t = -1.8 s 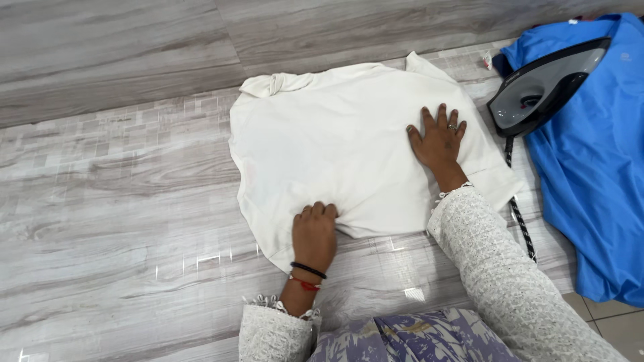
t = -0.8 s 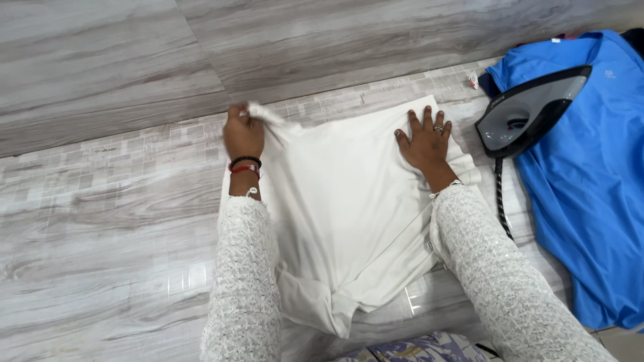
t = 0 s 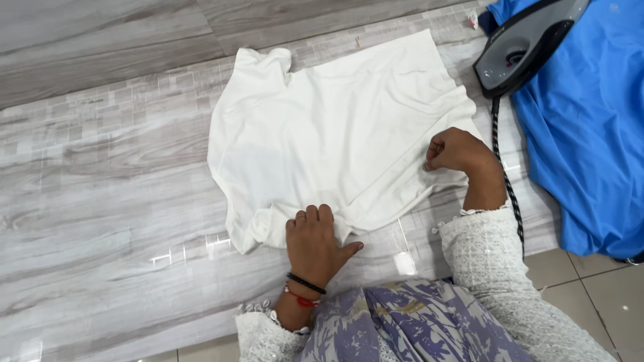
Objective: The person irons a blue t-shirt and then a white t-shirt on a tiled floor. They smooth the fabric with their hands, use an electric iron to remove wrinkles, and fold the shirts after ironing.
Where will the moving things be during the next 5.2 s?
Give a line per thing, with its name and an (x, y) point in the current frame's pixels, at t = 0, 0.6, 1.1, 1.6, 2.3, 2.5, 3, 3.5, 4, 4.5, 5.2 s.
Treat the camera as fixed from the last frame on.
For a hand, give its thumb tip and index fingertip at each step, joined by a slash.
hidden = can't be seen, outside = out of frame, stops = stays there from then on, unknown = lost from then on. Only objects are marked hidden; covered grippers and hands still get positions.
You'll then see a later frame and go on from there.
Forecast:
white t-shirt: (334, 146) (351, 161) (337, 151) (311, 121) (331, 135) stops
black and gray electric iron: (525, 46) (525, 46) (525, 46) (525, 46) (519, 36) (521, 26) (283, 142) (253, 112) (316, 96) (321, 95) (407, 68)
left hand: (353, 243)/(328, 223) (301, 262)/(305, 247) (287, 148)/(254, 127) (256, 118)/(219, 95) (257, 154)/(228, 131) (256, 164)/(227, 144) (234, 165)/(208, 141) (226, 169)/(211, 144) (227, 166)/(211, 142) (281, 112)/(262, 88) (279, 115)/(259, 90)
right hand: (430, 167)/(434, 160) (438, 169)/(444, 156) (420, 102)/(425, 87) (379, 72)/(395, 44) (492, 69)/(542, 57) (488, 57)/(530, 38) (282, 127)/(269, 98) (240, 97)/(238, 72) (305, 82)/(305, 57) (315, 82)/(310, 55) (405, 56)/(406, 35)

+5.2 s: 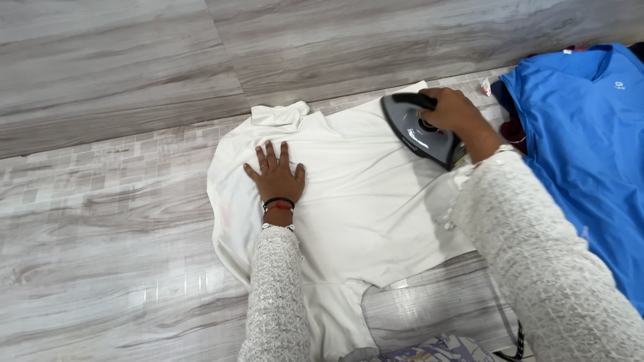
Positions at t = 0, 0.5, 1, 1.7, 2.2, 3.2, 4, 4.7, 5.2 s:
black and gray electric iron: (423, 129) (451, 133) (443, 129) (293, 203) (312, 239) (372, 223) (439, 175) (425, 195) (451, 196)
left hand: (299, 166)/(283, 143) (299, 166)/(282, 142) (261, 165)/(259, 155) (237, 219)/(234, 202) (240, 218)/(247, 205) (323, 212)/(313, 186) (384, 217)/(389, 206) (386, 227)/(389, 219) (278, 230)/(267, 208)
right hand: (420, 117)/(421, 98) (451, 123)/(449, 99) (436, 118)/(439, 90) (284, 195)/(277, 170) (308, 237)/(287, 215) (368, 210)/(362, 181) (435, 161)/(438, 133) (423, 184)/(423, 156) (451, 189)/(436, 159)

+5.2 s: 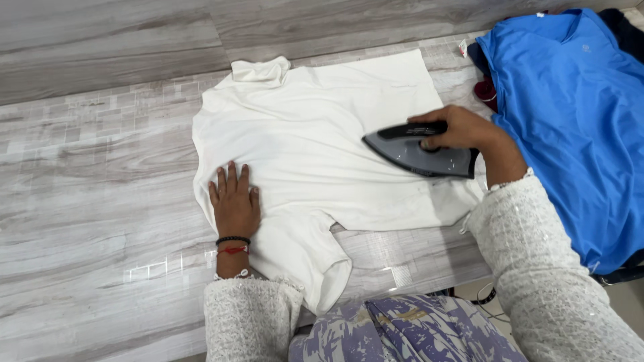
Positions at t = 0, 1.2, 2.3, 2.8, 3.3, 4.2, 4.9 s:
black and gray electric iron: (423, 151) (326, 182) (447, 177) (391, 211) (397, 207) (289, 258) (278, 232)
left hand: (255, 186)/(244, 165) (205, 176)/(227, 165) (360, 230)/(331, 176) (351, 236)/(327, 176) (280, 251)/(248, 206) (227, 252)/(222, 214) (223, 251)/(219, 213)
right hand: (423, 145)/(411, 116) (320, 183)/(306, 158) (450, 181)/(443, 150) (407, 219)/(382, 197) (409, 210)/(390, 191) (301, 261)/(272, 249) (288, 245)/(262, 226)

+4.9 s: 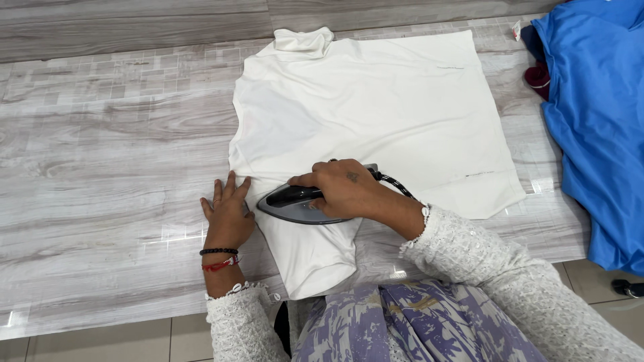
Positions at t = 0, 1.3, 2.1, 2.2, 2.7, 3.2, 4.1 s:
white t-shirt: (370, 123) (398, 116) (472, 126) (488, 121) outside outside outside
black and gray electric iron: (310, 201) (572, 48) outside stops
left hand: (250, 217)/(249, 179) (325, 140)/(321, 141) (422, 143)/(431, 115) (430, 134)/(442, 112) outside outside (640, 18)/outside
right hand: (318, 216)/(293, 194) (547, 80)/(584, 64) (583, 136)/(588, 120) (624, 133)/(637, 113) unknown

